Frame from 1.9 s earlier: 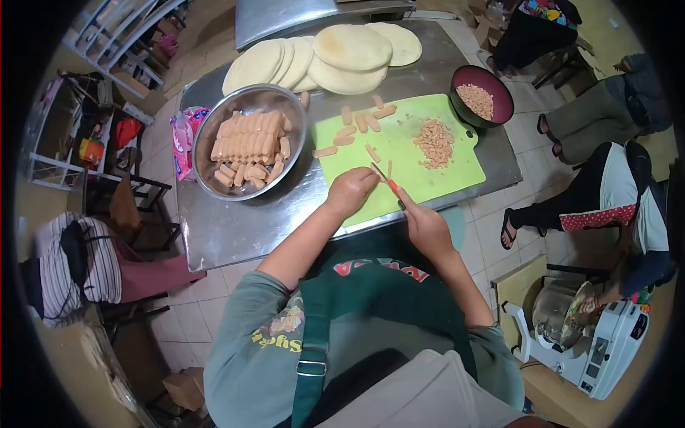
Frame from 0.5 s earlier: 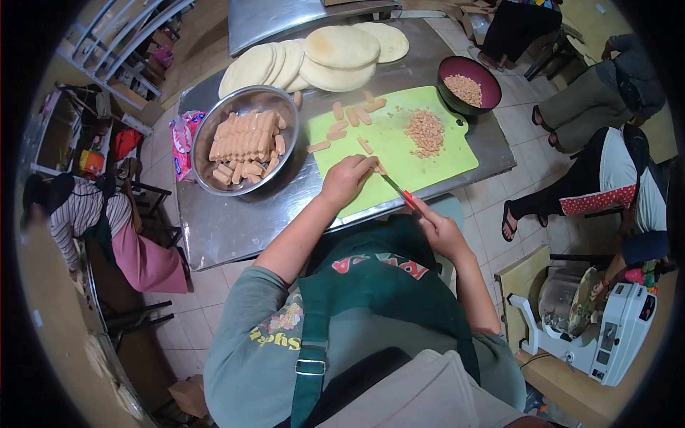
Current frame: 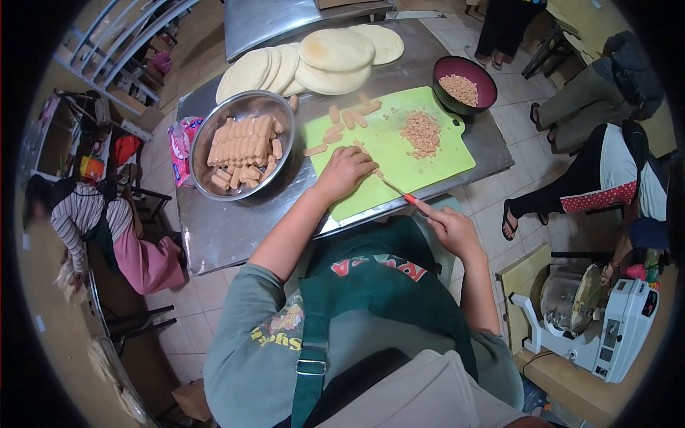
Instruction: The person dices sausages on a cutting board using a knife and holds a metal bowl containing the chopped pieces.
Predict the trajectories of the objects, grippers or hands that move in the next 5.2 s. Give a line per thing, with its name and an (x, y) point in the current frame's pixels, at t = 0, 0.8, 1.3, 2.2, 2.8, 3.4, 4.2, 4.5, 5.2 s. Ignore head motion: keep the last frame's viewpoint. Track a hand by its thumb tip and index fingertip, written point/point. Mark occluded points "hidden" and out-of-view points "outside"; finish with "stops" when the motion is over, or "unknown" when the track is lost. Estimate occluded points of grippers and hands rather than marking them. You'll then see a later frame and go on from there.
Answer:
red-handled utility knife: (410, 199) (398, 190) (382, 186) (385, 191) (415, 183) (439, 171) (430, 174) (421, 175) (415, 176)
bunch of sausage strips: (377, 171) (358, 164) (358, 165) (351, 159) (358, 158) (351, 158) (359, 165) stops
left hand: (368, 174)/(375, 167) (355, 174)/(355, 166) (360, 175)/(359, 166) (351, 168)/(348, 160) (366, 172)/(367, 170) (346, 163)/(348, 155) (361, 151)/(358, 148) (355, 148)/(350, 146) (350, 156)/(350, 150)
right hand: (433, 222)/(416, 201) (408, 203)/(404, 185) (393, 210)/(389, 183) (399, 220)/(393, 193) (425, 209)/(422, 184) (444, 199)/(445, 173) (439, 200)/(440, 175) (431, 203)/(429, 180) (426, 204)/(424, 179)

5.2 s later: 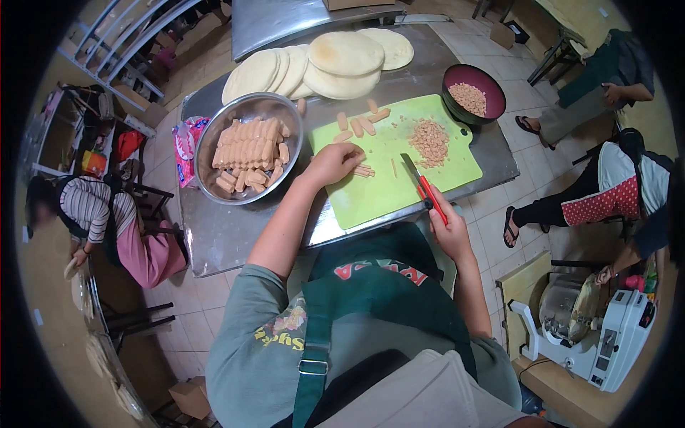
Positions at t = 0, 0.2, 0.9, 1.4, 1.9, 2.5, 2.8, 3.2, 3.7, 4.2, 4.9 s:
red-handled utility knife: (423, 185) (422, 185) (427, 185) (431, 184) (426, 184) (428, 184) (422, 182) (429, 184) (429, 184) (420, 184) (408, 188)
bunch of sausage strips: (364, 171) (364, 170) (370, 162) (371, 161) (371, 161) (378, 159) stops
short sausage piece: (315, 159) (315, 159) (315, 159) (315, 159) (315, 159) (315, 159) (327, 156) (339, 152) (350, 154) stops
left hand: (358, 163)/(358, 157) (362, 173)/(365, 161) (370, 168)/(372, 155) (396, 169)/(394, 167) (369, 164)/(368, 157) (360, 159)/(360, 146) (332, 156)/(329, 142) (344, 163)/(340, 153) (344, 146)/(342, 142) (350, 157)/(350, 153) (347, 156)/(344, 153)

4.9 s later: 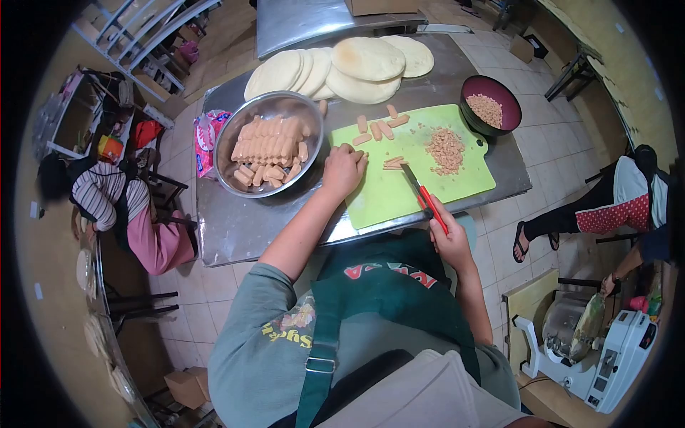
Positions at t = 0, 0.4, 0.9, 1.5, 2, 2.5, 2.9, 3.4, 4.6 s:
red-handled utility knife: (423, 194) (425, 195) (413, 196) (387, 193) (386, 187) (384, 184) (406, 206) (392, 188) (395, 196)
short sausage piece: (363, 155) (357, 151) (369, 171) (369, 177) (372, 176) stops
left hand: (365, 159)/(362, 155) (361, 149)/(355, 145) (368, 170)/(364, 158) (362, 186)/(367, 179) (367, 186)/(373, 178) stops
right hand: (432, 223)/(432, 197) (435, 225)/(435, 199) (425, 223)/(422, 199) (402, 221)/(396, 196) (402, 214)/(395, 190) (404, 211)/(390, 185) (427, 235)/(414, 208) (410, 216)/(400, 191) (414, 224)/(405, 197)

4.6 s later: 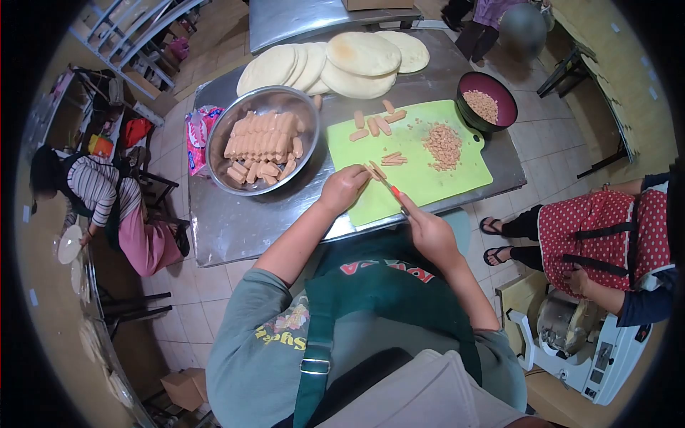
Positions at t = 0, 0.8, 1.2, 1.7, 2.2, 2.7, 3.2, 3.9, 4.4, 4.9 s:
red-handled utility knife: (394, 192) (394, 195) (408, 202) (435, 191) (443, 189) (437, 182) (435, 184) (433, 182) (419, 180) (421, 179)
short sausage piece: (375, 171) (375, 171) (376, 172) (391, 173) (402, 166) (401, 163) (402, 163) hidden hidden hidden
left hand: (366, 183)/(368, 176) (368, 179)/(368, 176) (369, 177)/(368, 172) (385, 179)/(381, 174) (400, 171)/(404, 157) (396, 167)/(396, 143) (398, 169)/(400, 151) (397, 174)/(402, 167) (397, 171)/(400, 161) (400, 169)/(404, 160)
right hand: (413, 220)/(404, 193) (414, 220)/(401, 195) (426, 222)/(417, 197) (445, 217)/(441, 191) (449, 215)/(448, 187) (441, 206)/(442, 180) (439, 209)/(440, 184) (438, 209)/(441, 184) (428, 208)/(427, 183) (426, 209)/(426, 183)

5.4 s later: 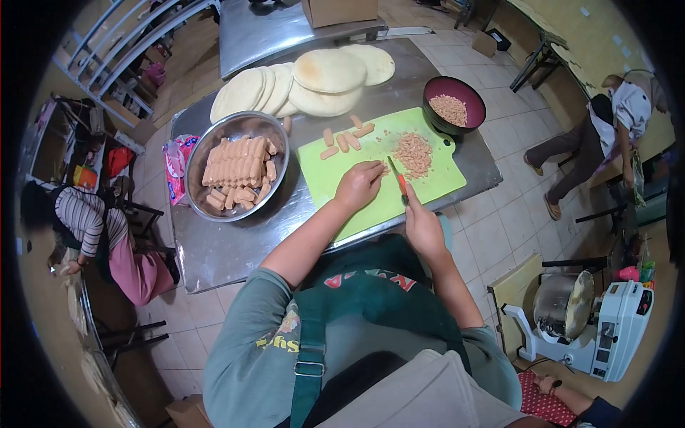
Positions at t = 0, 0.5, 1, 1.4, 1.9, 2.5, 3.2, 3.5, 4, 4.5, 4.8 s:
red-handled utility knife: (401, 182) (394, 179) (405, 202) (391, 180) (405, 201) (398, 199) (392, 190) (402, 202) (396, 203) (384, 180) (392, 195)
left hand: (381, 176)/(384, 167) (382, 175)/(383, 168) (382, 174)/(383, 169) (381, 175)/(380, 170) (382, 176)/(380, 172) (379, 175)/(379, 170) (377, 177)/(375, 174) stops
right hand: (409, 209)/(409, 183) (404, 205)/(400, 180) (417, 235)/(410, 206) (401, 206)/(397, 180) (415, 232)/(410, 204) (410, 231)/(404, 201) (403, 219)/(399, 191) (412, 230)/(409, 203) (405, 233)/(403, 206) (397, 206)/(391, 179) (405, 224)/(399, 197)

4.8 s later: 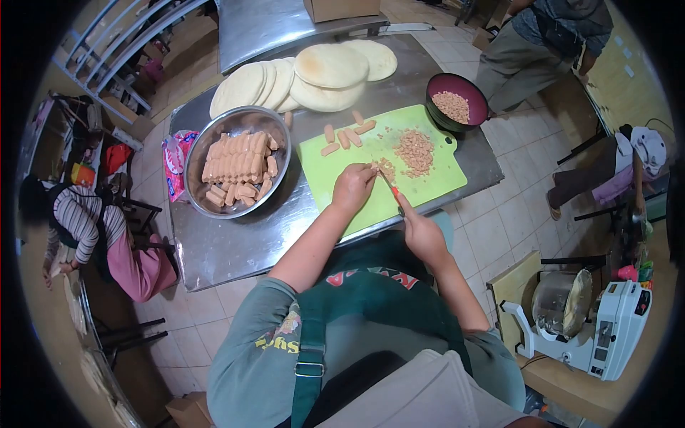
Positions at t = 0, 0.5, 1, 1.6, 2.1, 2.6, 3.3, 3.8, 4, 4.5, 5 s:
red-handled utility knife: (394, 192) (388, 181) (400, 200) (381, 177) (397, 206) (382, 180) (387, 184) (389, 195) (395, 200) (380, 182) (392, 201)
right hand: (407, 221)/(401, 194) (401, 207)/(396, 182) (412, 228)/(408, 202) (395, 205)/(389, 180) (409, 236)/(406, 208) (393, 206)/(389, 180) (403, 211)/(395, 184) (403, 223)/(396, 195) (409, 229)/(403, 203) (393, 210)/(386, 183) (405, 230)/(399, 203)

